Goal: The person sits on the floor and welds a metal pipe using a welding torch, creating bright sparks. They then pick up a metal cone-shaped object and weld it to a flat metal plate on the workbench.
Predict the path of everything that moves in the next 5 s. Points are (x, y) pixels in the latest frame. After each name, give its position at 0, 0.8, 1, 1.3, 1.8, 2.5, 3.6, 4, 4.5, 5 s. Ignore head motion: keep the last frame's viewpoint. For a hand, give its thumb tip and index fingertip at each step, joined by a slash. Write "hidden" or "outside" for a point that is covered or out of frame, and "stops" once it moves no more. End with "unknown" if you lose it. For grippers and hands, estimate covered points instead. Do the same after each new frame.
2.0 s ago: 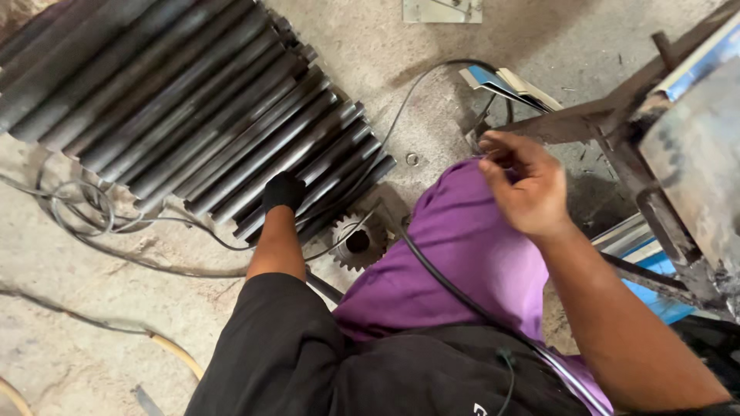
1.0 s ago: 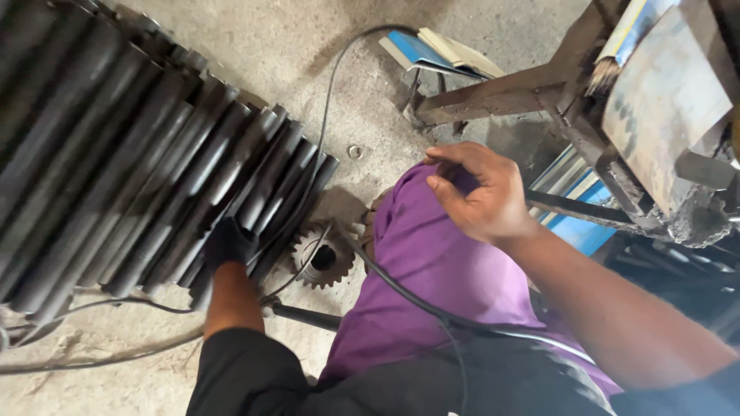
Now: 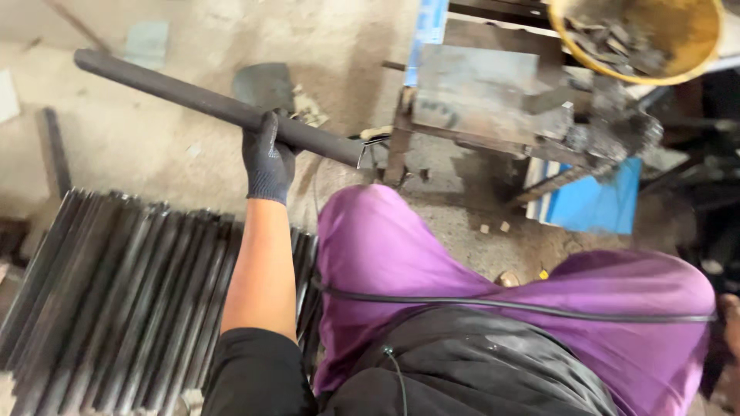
dark metal pipe: (220, 106) (330, 56) (340, 51) (377, 48) (393, 63) (401, 72) (382, 27) (426, 36) (447, 55) (457, 61)
welding electrode holder with cable: hidden (684, 300) outside outside (568, 109) (580, 109) (605, 121) (589, 116) stops
left hand: (275, 118)/(262, 105) (399, 71)/(366, 63) (404, 57)/(379, 53) (430, 51)/(407, 43) (445, 71)/(430, 65) (442, 75)/(431, 71) (441, 46)/(392, 25) (466, 54)/(432, 33) (473, 58)/(430, 33) (476, 54)/(435, 36)
right hand: (729, 305)/(710, 306) (684, 272)/(670, 270) outside outside/(732, 110) (603, 125)/(571, 125) (607, 127)/(571, 121) (584, 151)/(623, 125) (568, 151)/(613, 119) stops

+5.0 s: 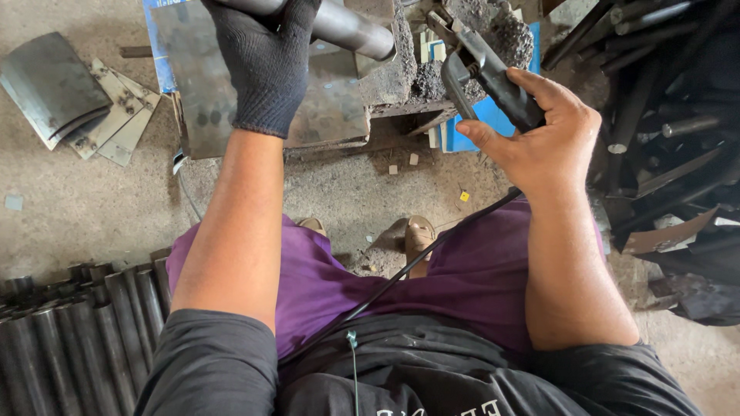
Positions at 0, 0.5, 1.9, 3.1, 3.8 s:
dark metal pipe: (291, 7) (294, 9) (316, 23) (333, 25) (331, 23)
welding electrode holder with cable: (481, 69) (481, 70) (462, 75) stops
left hand: outside outside (318, 2)/(281, 5) (324, 0)/outside outside
right hand: (463, 123)/(513, 74) (463, 123)/(513, 74) (447, 134)/(494, 81) (434, 140)/(487, 83) (442, 136)/(486, 81)

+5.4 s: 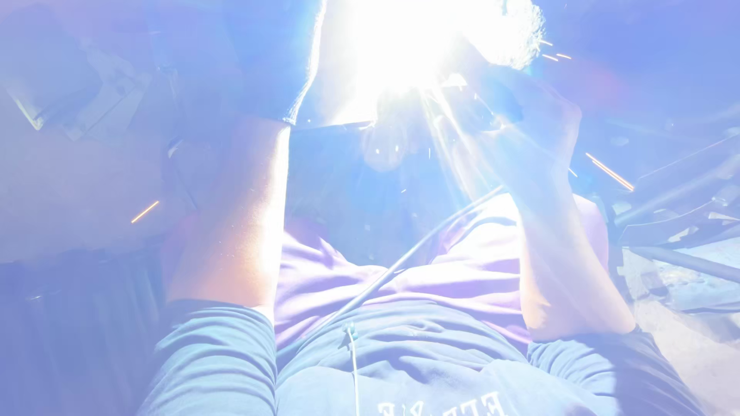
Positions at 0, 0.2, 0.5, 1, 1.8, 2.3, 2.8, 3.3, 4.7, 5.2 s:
dark metal pipe: hidden hidden (323, 3) outside outside outside outside outside (288, 89) (288, 89)
welding electrode holder with cable: (476, 79) (492, 54) (501, 63) (432, 120) (410, 111) (428, 114) (434, 101) (438, 96) (495, 123) (502, 121)
right hand: (448, 114)/(488, 65) (492, 86)/(520, 51) (537, 74)/(504, 75) (454, 159)/(452, 111) (419, 157)/(412, 110) (428, 142)/(422, 103) (443, 132)/(442, 97) (456, 126)/(453, 89) (483, 144)/(510, 109) (485, 145)/(519, 109)

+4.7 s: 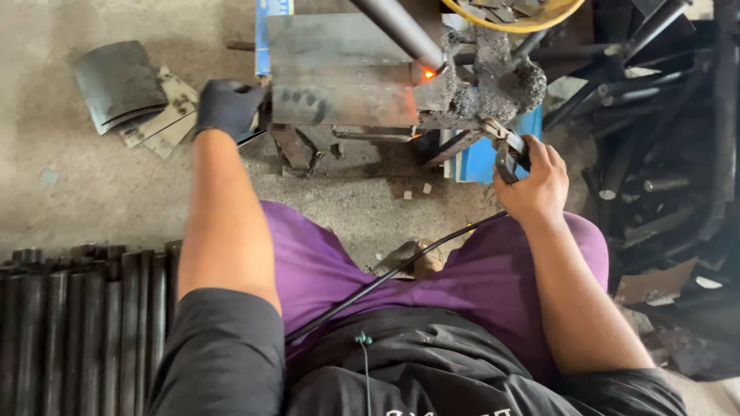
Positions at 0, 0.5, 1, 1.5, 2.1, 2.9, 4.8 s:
dark metal pipe: (372, 5) (372, 5) (372, 5) (372, 5) (372, 5) (372, 5) (329, 25)
welding electrode holder with cable: (509, 148) (515, 150) (512, 147) (512, 144) (480, 172) (483, 164) (518, 181)
flat grey metal plate: (341, 69) (341, 69) (341, 69) (341, 69) (341, 69) (341, 69) (401, 30)
thin welding rod: hidden hidden (257, 114) (111, 271) (384, 199) (380, 193) (458, 110)
left hand: (264, 87)/(249, 103) (257, 86)/(250, 93) (256, 156)/(237, 152) (72, 220)/(83, 208) (413, 190)/(411, 182) (420, 187)/(420, 177) outside
right hand: (497, 166)/(522, 137) (499, 169)/(530, 140) (493, 169)/(522, 140) (486, 161)/(504, 144) (464, 192)/(482, 158) (470, 188)/(482, 161) (478, 203)/(539, 157)

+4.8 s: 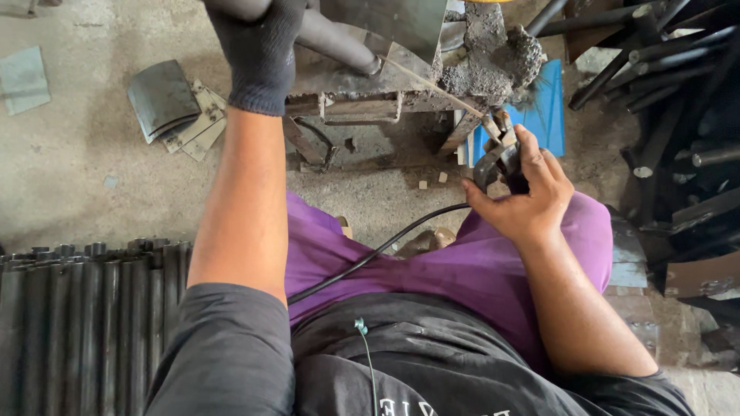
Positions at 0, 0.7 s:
welding electrode holder with cable: (503, 153) (484, 167)
thin welding rod: (434, 87) (427, 107)
left hand: outside (270, 8)/outside
right hand: (467, 180)/(520, 124) (460, 181)/(483, 149)

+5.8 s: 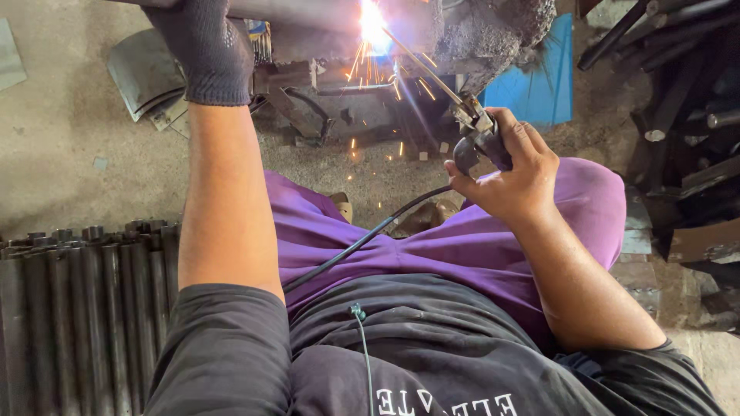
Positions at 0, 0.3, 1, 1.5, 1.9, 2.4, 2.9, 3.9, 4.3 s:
dark metal pipe: hidden hidden (200, 22) (357, 48) (393, 151) (392, 163) (396, 154) (397, 154) (392, 147)
welding electrode holder with cable: (481, 136) (601, 104) (629, 250) hidden hidden hidden hidden hidden hidden
flat grey metal plate: hidden hidden outside (450, 137) (370, 148) (378, 127) (387, 130) (386, 139) (377, 124)
thin welding rod: (425, 72) (572, 26) (656, 189) (514, 150) stops
right hand: (453, 163)/(485, 110) (555, 137)/(586, 95) (633, 240)/(611, 240) (684, 84)/(683, 69) (551, 101)/(559, 96) (522, 99)/(530, 82) (514, 98)/(522, 81) (513, 122)/(517, 102) (528, 109)/(537, 89)

